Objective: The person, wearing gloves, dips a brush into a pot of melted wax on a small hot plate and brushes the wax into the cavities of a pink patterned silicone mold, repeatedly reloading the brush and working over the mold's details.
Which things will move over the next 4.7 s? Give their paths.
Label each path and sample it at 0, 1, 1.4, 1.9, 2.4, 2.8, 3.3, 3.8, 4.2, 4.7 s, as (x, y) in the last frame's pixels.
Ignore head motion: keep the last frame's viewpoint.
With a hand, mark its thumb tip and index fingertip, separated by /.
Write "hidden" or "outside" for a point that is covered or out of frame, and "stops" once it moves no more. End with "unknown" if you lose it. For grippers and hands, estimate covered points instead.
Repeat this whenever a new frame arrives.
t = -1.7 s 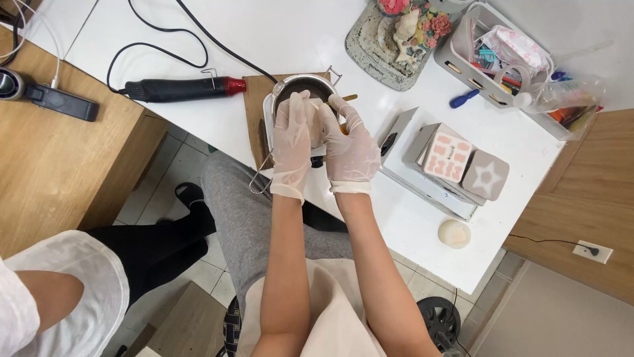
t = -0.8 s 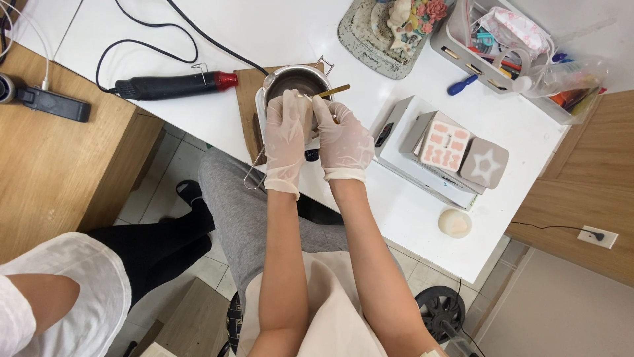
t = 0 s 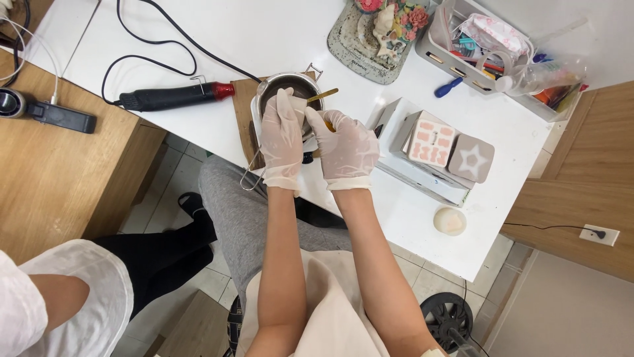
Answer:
small translucent silicone mold with pink wax: (296, 112) (297, 114) (306, 117) (309, 119) (303, 119) (304, 115) (299, 124) (309, 132) (310, 138) (302, 132)
yellow tool with white tips: (329, 124) (347, 125) (344, 126) (343, 128) (345, 125) hidden hidden hidden (353, 129) (357, 130)
left hand: (282, 94)/(294, 91) (315, 128)/(296, 87) (313, 135)/(310, 94) (315, 134)/(314, 97) (305, 133)/(306, 98) (312, 136)/(305, 91) (274, 98)/(302, 100) (292, 103)/(317, 102) (298, 106)/(319, 99) (281, 100)/(311, 98)
right hand: (309, 111)/(319, 118) (325, 113)/(331, 121) (323, 115)/(334, 127) (322, 115)/(331, 130) (330, 112)/(338, 129) (328, 115)/(336, 139) (346, 119)/(341, 139) (348, 120)/(348, 128) (337, 113)/(335, 120) (337, 110)/(341, 119)

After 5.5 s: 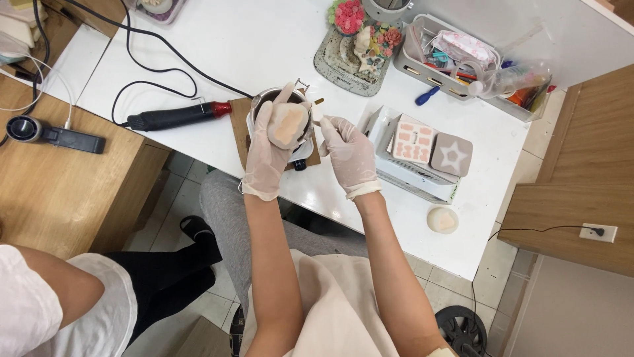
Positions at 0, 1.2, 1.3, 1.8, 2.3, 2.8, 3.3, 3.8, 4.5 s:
small translucent silicone mold with pink wax: (287, 125) (295, 126) (294, 127) (270, 120) (287, 163) (306, 155) (308, 136) (305, 187) (246, 182)
yellow tool with white tips: (337, 132) (325, 148) (333, 144) (349, 141) (354, 143) (355, 147) (364, 136) (360, 139) (356, 173)
left hand: (266, 102)/(291, 87) (272, 102)/(301, 90) (272, 103)/(301, 91) (244, 105)/(285, 97) (308, 148)/(295, 129) (278, 134)/(330, 125) (326, 175)/(313, 96) (294, 229)/(332, 156) (189, 197)/(280, 179)
right hand: (324, 121)/(317, 124) (309, 150)/(315, 144) (318, 141)/(322, 138) (333, 132)/(336, 135) (336, 132)/(337, 139) (344, 146)/(342, 141) (352, 136)/(349, 127) (350, 139)/(346, 133) (347, 170)/(345, 174)

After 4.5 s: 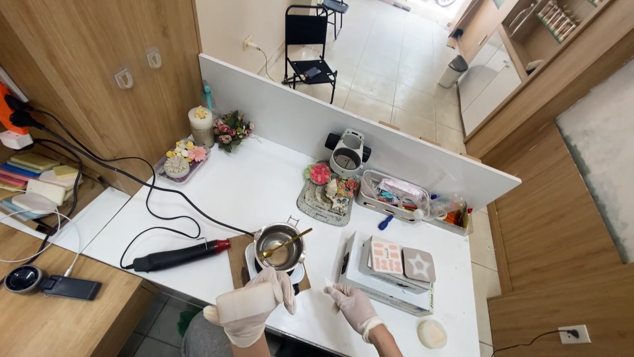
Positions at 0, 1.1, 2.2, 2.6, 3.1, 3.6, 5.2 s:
small translucent silicone mold with pink wax: (246, 302) (276, 258) (265, 190) (273, 192) stops
yellow tool with white tips: (337, 291) (328, 291) (321, 314) (324, 299) (321, 295) (353, 318) hidden
left hand: (199, 318)/(277, 295) (258, 271)/(293, 248) (272, 200)/(259, 182) (279, 185)/(260, 168) (319, 312)/(326, 307) (331, 308)/(325, 287) unknown
right hand: (329, 288)/(327, 293) (322, 290)/(329, 286) (318, 312)/(322, 302) (323, 297)/(325, 293) (320, 295)/(322, 289) (350, 316)/(348, 311) (413, 293)/(394, 275)

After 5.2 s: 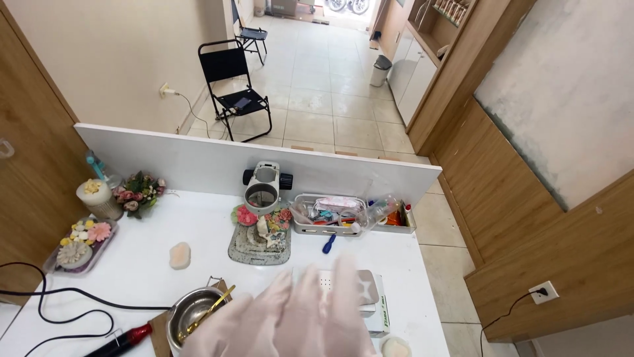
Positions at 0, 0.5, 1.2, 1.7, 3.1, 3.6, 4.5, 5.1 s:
yellow tool with white tips: hidden hidden (311, 286) (317, 295) (298, 303) (288, 304) (293, 290) (293, 293)
square silicone mold with pink bow cavities: hidden (306, 275) (264, 317) (256, 309) (279, 328) (271, 328) (250, 305) (266, 308)
right hand: (330, 326)/(312, 310) (338, 262)/(317, 266) (305, 288)/(289, 279) (306, 295)/(297, 276) (271, 310)/(283, 290) (269, 307)/(275, 295) (273, 297)/(283, 272) (282, 294)/(289, 308)

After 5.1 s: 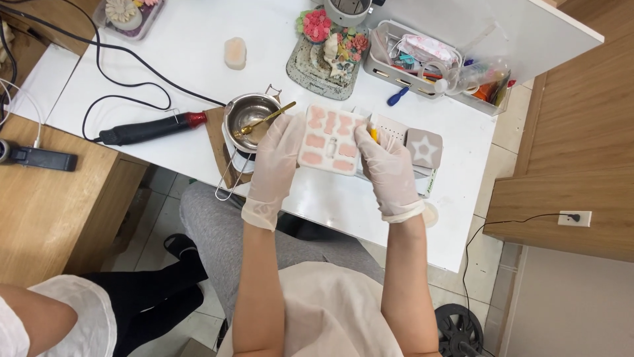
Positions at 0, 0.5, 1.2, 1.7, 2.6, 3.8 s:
yellow tool with white tips: (373, 134) (372, 137) (493, 144) (438, 137) (430, 150) (409, 139)
square silicone mold with pink bow cavities: (331, 140) (328, 149) (327, 146) (334, 151) (337, 156) (334, 151)
left hand: (294, 127)/(301, 115) (302, 143)/(303, 118) (294, 121)/(309, 114) (309, 120)/(329, 126) (318, 131)/(337, 125) (307, 123)/(322, 126)
right hand: (360, 131)/(364, 148) (362, 136)/(361, 129) (457, 125)/(423, 99) (392, 123)/(378, 131) (375, 131)/(369, 142) (370, 120)/(356, 111)

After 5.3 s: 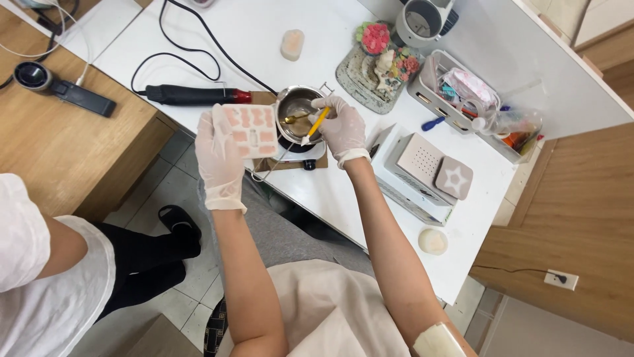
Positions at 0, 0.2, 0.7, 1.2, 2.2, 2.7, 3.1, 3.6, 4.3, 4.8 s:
yellow tool with white tips: (319, 121) (325, 120) (429, 141) (437, 178) (459, 173) (453, 174) (427, 178) (424, 167) (458, 168) (472, 167)
square silicone mold with pink bow cavities: (249, 131) (258, 135) (323, 148) (364, 170) (379, 171) (381, 171) (354, 156) (336, 143) (383, 153) (387, 161)
left hand: (216, 111)/(234, 116) (228, 111)/(245, 118) (301, 120)/(314, 123) (349, 139)/(360, 141) (367, 137)/(370, 160) (368, 138)/(371, 160) (329, 131)/(347, 134) (318, 129)/(322, 113) (366, 141)/(372, 124) (373, 136)/(378, 137)
right hand: (311, 118)/(315, 107) (318, 114)/(322, 106) (395, 127)/(379, 128) (405, 150)/(396, 163) (430, 145)/(415, 159) (427, 150)/(410, 157) (410, 150)/(393, 143) (412, 147)/(408, 140) (452, 147)/(445, 130) (446, 149)/(427, 154)

